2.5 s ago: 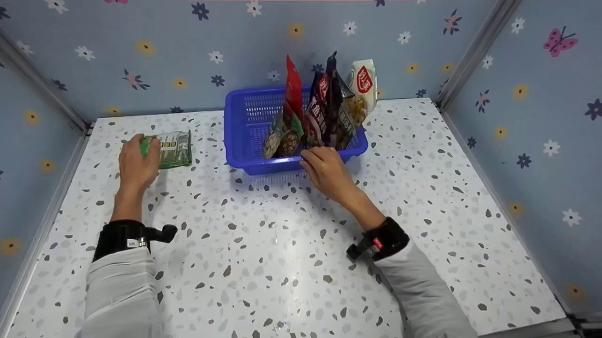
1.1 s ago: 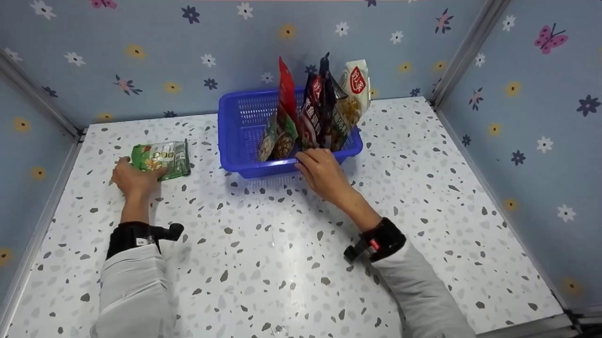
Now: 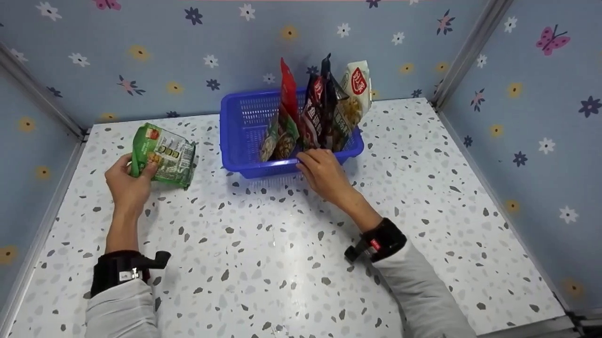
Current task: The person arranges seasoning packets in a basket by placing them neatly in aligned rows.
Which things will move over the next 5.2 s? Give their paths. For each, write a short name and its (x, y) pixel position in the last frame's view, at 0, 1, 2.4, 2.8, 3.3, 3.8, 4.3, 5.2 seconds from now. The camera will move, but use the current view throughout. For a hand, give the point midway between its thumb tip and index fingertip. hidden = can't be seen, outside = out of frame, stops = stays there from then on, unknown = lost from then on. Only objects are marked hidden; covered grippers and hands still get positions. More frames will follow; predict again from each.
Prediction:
green and yellow soup packet: (164, 156) (232, 156) (293, 183) (298, 173) (300, 168) (299, 170) (298, 171) (267, 145)
left hand: (144, 153) (209, 151) (274, 174) (270, 157) (283, 168) (293, 177) (291, 178) (256, 156)
right hand: (290, 156) (290, 152) (293, 171) (302, 163) (307, 159) (305, 160) (305, 162) (305, 139)

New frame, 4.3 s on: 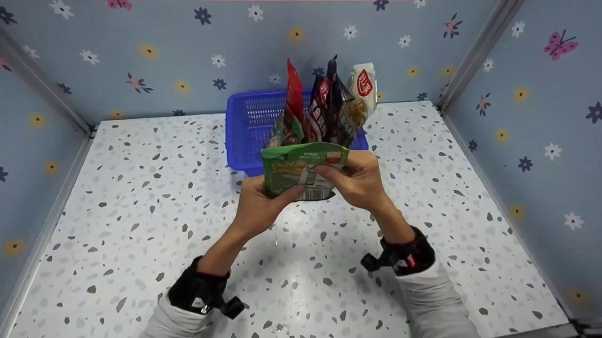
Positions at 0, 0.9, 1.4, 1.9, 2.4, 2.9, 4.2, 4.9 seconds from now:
green and yellow soup packet: (302, 171) (272, 145) (277, 146) (292, 156) (292, 156) (307, 146) (330, 131) (290, 119)
left hand: (296, 178) (261, 155) (255, 150) (273, 160) (274, 160) (287, 163) (248, 160) (248, 160)
right hand: (309, 162) (310, 140) (288, 152) (290, 153) (296, 159) (309, 144) (329, 128) (288, 114)

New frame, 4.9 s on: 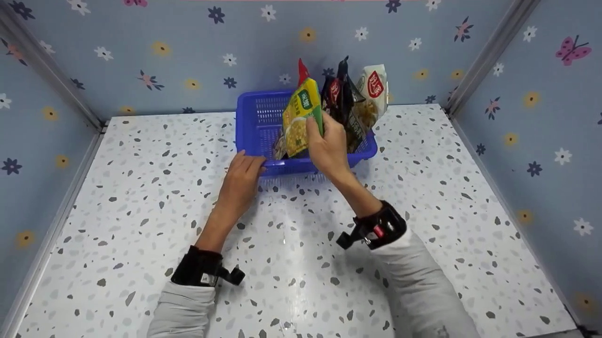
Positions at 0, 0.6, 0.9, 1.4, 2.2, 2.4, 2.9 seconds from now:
green and yellow soup packet: (302, 118) (273, 121) (271, 125) (268, 130) (271, 132) (271, 135) (269, 139)
right hand: (300, 113) (268, 112) (264, 121) (265, 137) (267, 139) stops

